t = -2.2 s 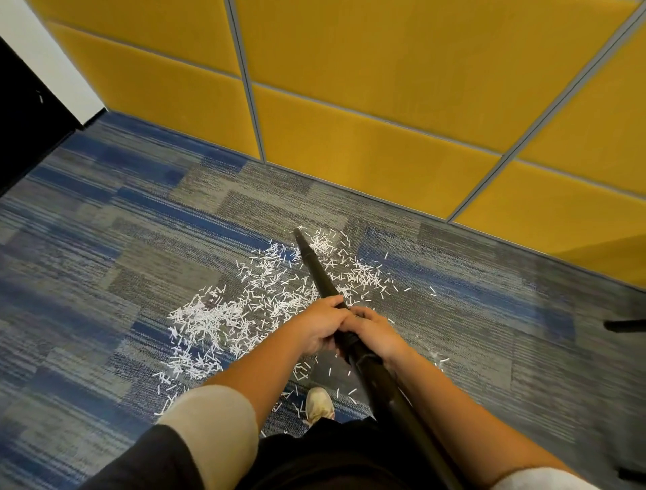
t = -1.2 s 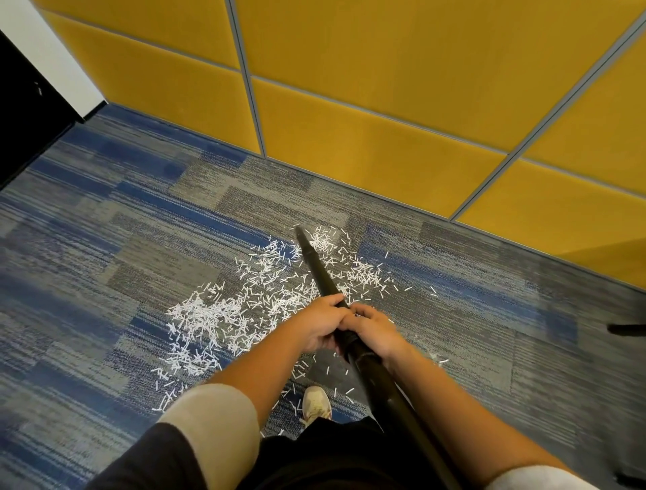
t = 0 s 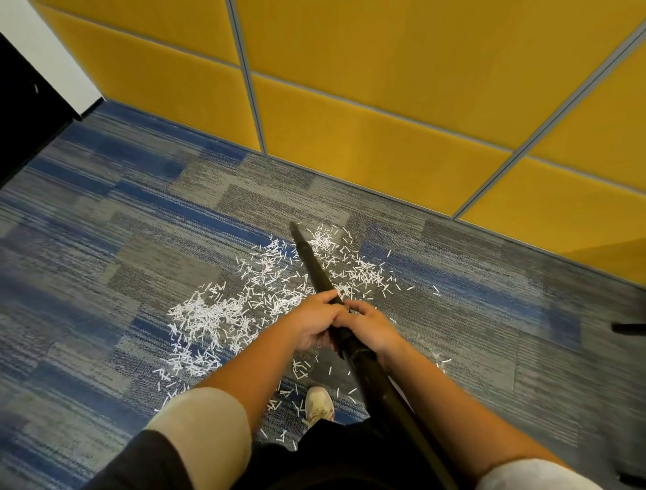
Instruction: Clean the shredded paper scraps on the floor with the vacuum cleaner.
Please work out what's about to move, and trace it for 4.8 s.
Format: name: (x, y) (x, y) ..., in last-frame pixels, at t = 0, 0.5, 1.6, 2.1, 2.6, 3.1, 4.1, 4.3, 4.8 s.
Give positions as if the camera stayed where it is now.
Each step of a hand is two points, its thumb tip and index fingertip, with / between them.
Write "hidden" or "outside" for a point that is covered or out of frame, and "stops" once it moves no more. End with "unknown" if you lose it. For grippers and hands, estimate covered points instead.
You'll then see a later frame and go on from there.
black vacuum wand with crevice nozzle: (348, 343) (353, 339) (370, 389) (373, 374) (366, 370) (391, 374) (392, 368) (397, 381) (401, 402)
left hand: (344, 315)/(340, 293) (351, 309)/(346, 287) (367, 359)/(378, 353) (372, 344)/(382, 330) (365, 339)/(373, 330) (392, 347)/(405, 335) (392, 343)/(406, 320) (399, 356)/(399, 324) (406, 376)/(416, 350)
right hand: (329, 324)/(333, 306) (335, 319)/(340, 303) (356, 363)/(355, 335) (357, 352)/(357, 324) (352, 348)/(351, 320) (377, 350)/(378, 324) (379, 343)/(380, 318) (386, 357)/(386, 329) (392, 378)/(393, 348)

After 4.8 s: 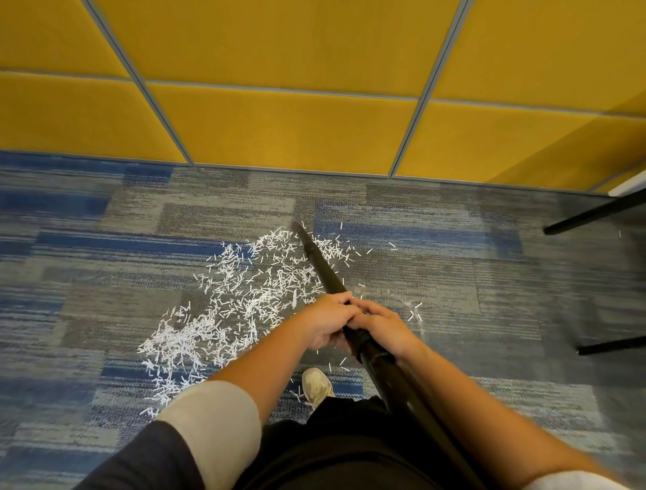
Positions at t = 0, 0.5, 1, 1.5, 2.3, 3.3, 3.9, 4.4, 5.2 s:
black vacuum wand with crevice nozzle: (360, 343) (375, 343) (343, 340) (311, 346) (329, 335) (298, 342) (299, 339) (308, 335) (282, 358)
left hand: (359, 319)/(364, 294) (373, 317)/(368, 290) (338, 316)/(336, 292) (302, 324)/(303, 304) (320, 314)/(316, 288) (285, 316)/(276, 296) (295, 307)/(299, 313) (306, 302)/(311, 306) (274, 325)/(280, 330)
right hand: (346, 324)/(342, 299) (360, 323)/(357, 298) (324, 324)/(320, 300) (289, 334)/(280, 312) (307, 321)/(301, 299) (273, 333)/(262, 311) (279, 332)/(273, 319) (288, 326)/(286, 312) (258, 353)/(255, 340)

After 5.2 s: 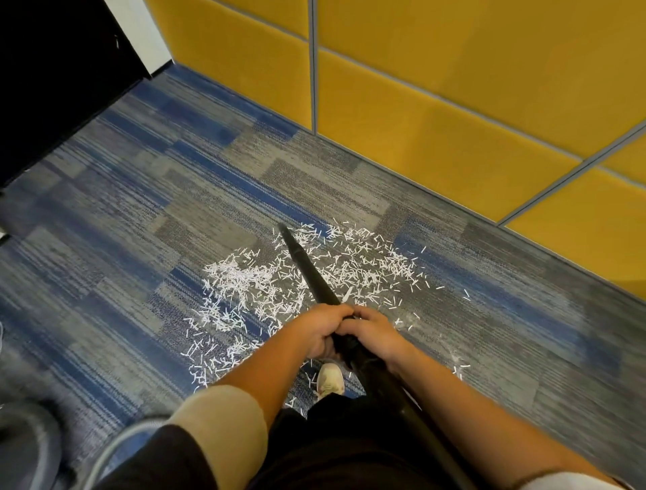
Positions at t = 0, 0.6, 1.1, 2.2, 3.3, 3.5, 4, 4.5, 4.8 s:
black vacuum wand with crevice nozzle: (349, 348) (360, 355) (347, 362) (328, 354) (288, 364) (295, 363) (304, 367) (297, 373) (313, 364)
left hand: (353, 314)/(358, 322) (366, 323)/(366, 329) (350, 327)/(351, 335) (328, 320)/(330, 328) (278, 329)/(284, 336) (288, 326)/(292, 338) (299, 329)/(301, 343) (289, 337)/(292, 351) (307, 329)/(310, 341)
right hand: (333, 332)/(331, 318) (347, 335)/(347, 301) (334, 345)/(331, 311) (312, 341)/(306, 309) (269, 360)/(254, 327) (276, 357)/(264, 324) (285, 358)/(275, 326) (277, 366)/(265, 333) (294, 355)/(286, 323)

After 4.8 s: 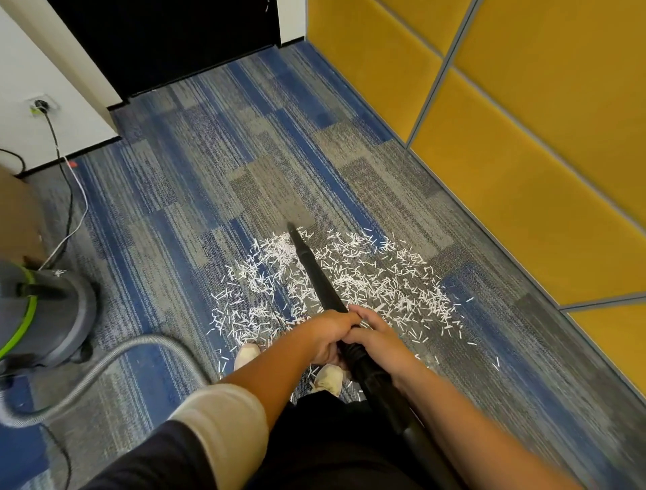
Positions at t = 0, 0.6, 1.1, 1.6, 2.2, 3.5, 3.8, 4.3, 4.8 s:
black vacuum wand with crevice nozzle: (353, 354) (294, 384) (239, 417) (243, 417) (283, 398) (302, 396) (293, 402) (290, 408) (320, 405)
left hand: (359, 319)/(357, 332) (307, 347)/(305, 359) (260, 384)/(259, 390) (264, 379)/(262, 391) (301, 364)/(298, 373) (323, 364)/(323, 372) (314, 372)/(314, 379) (309, 377)/(311, 385) (341, 373)/(342, 382)
right hand: (341, 337)/(341, 306) (281, 366)/(289, 331) (226, 397)/(245, 358) (232, 396)/(251, 356) (271, 379)/(283, 341) (293, 375)/(307, 338) (285, 382)/(299, 343) (281, 388)/(294, 352) (312, 382)/(328, 346)

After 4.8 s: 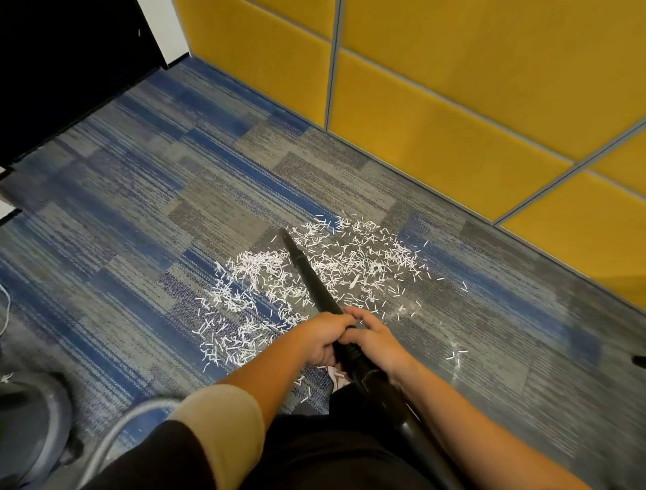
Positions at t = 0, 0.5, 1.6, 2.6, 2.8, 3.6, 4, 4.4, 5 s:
black vacuum wand with crevice nozzle: (349, 357) (353, 351) (387, 348) (401, 328) (407, 325) (426, 312) (433, 316) (442, 321) (450, 316)
left hand: (355, 325)/(359, 331) (360, 324)/(362, 327) (396, 320)/(401, 327) (405, 303)/(406, 310) (411, 299)/(413, 306) (429, 286)/(428, 294) (438, 290)/(438, 299) (448, 295)/(450, 302) (457, 291)/(456, 297)
right hand: (337, 340)/(336, 308) (340, 335)/(338, 304) (378, 332)/(374, 304) (392, 310)/(390, 285) (399, 307)/(396, 282) (415, 294)/(413, 269) (424, 297)/(421, 272) (434, 303)/(432, 277) (441, 298)/(441, 274)

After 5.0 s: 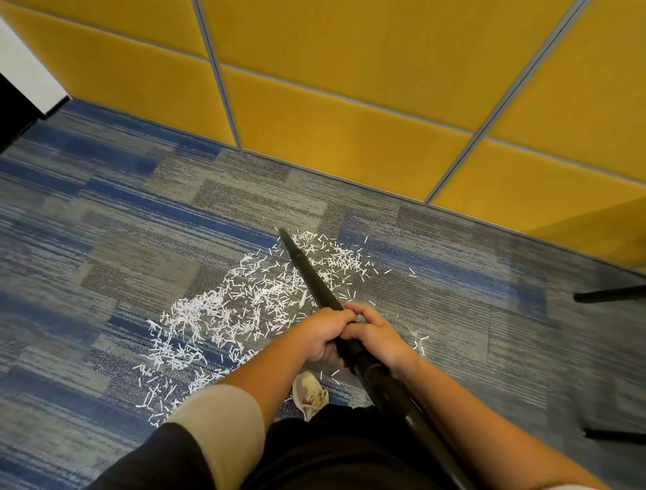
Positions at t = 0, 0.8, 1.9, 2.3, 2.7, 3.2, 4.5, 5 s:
black vacuum wand with crevice nozzle: (352, 352) (357, 350) (344, 345) (364, 353) (354, 366) (320, 392) (283, 411) (242, 429)
left hand: (356, 319)/(355, 329) (361, 318)/(360, 326) (348, 313)/(348, 322) (372, 323)/(372, 330) (363, 334)/(361, 342) (328, 355)/(331, 366) (285, 370)/(290, 377) (240, 383)/(246, 395)
right hand: (339, 335)/(337, 305) (343, 332)/(344, 302) (330, 329)/(330, 299) (353, 334)/(355, 305) (343, 347)/(346, 316) (306, 374)/(307, 340) (264, 397)/(261, 359) (220, 422)/(218, 412)

